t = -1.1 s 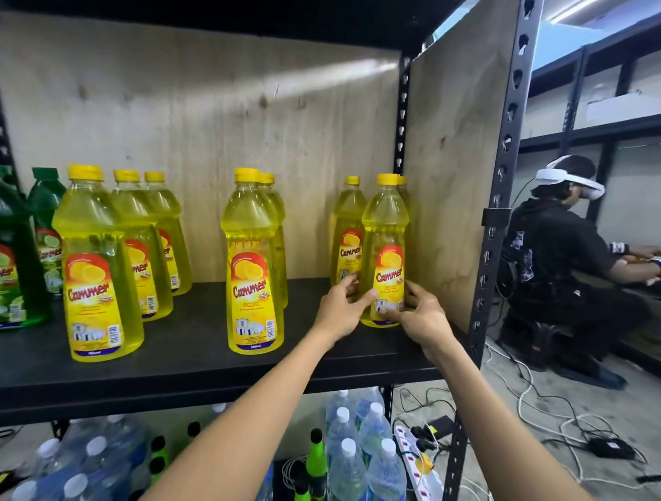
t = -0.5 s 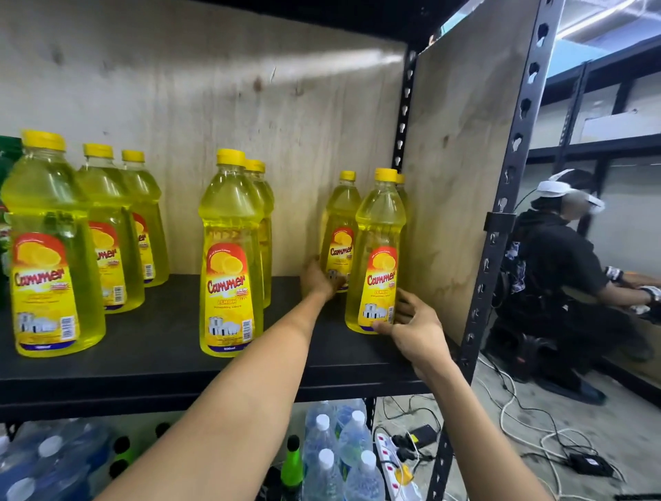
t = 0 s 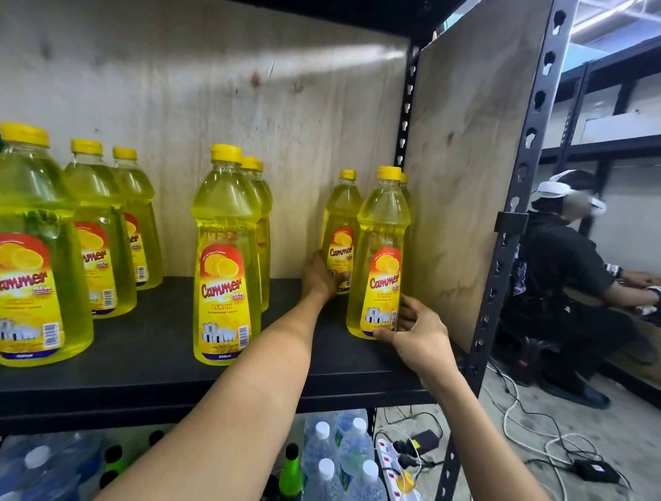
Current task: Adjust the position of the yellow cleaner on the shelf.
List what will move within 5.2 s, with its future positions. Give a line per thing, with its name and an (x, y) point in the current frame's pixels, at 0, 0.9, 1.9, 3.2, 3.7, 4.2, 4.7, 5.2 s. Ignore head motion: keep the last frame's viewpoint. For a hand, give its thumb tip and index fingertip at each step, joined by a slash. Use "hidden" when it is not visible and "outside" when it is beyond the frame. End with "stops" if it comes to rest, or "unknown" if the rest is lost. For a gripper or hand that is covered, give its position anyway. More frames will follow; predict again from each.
yellow dishwashing liquid bottle: (380, 256) (380, 256) (352, 244) (350, 242) stops
yellow dishwashing liquid bottle: (407, 231) (407, 231) (407, 231) (384, 235) (410, 248) (402, 261) (388, 261) (380, 264)
left hand: (349, 275)/(332, 259) (353, 264)/(355, 269) (349, 280)/(328, 258) (344, 270)/(328, 250) (350, 280)/(350, 267) (385, 344)/(377, 304) (369, 336)/(360, 306) (368, 351)/(344, 312)
right hand: (370, 333)/(393, 297) (373, 329)/(392, 297) (347, 304)/(363, 282) (371, 229)/(402, 226) (394, 239)/(422, 243) (384, 280)/(418, 251) (400, 330)/(402, 301) (387, 335)/(384, 306)

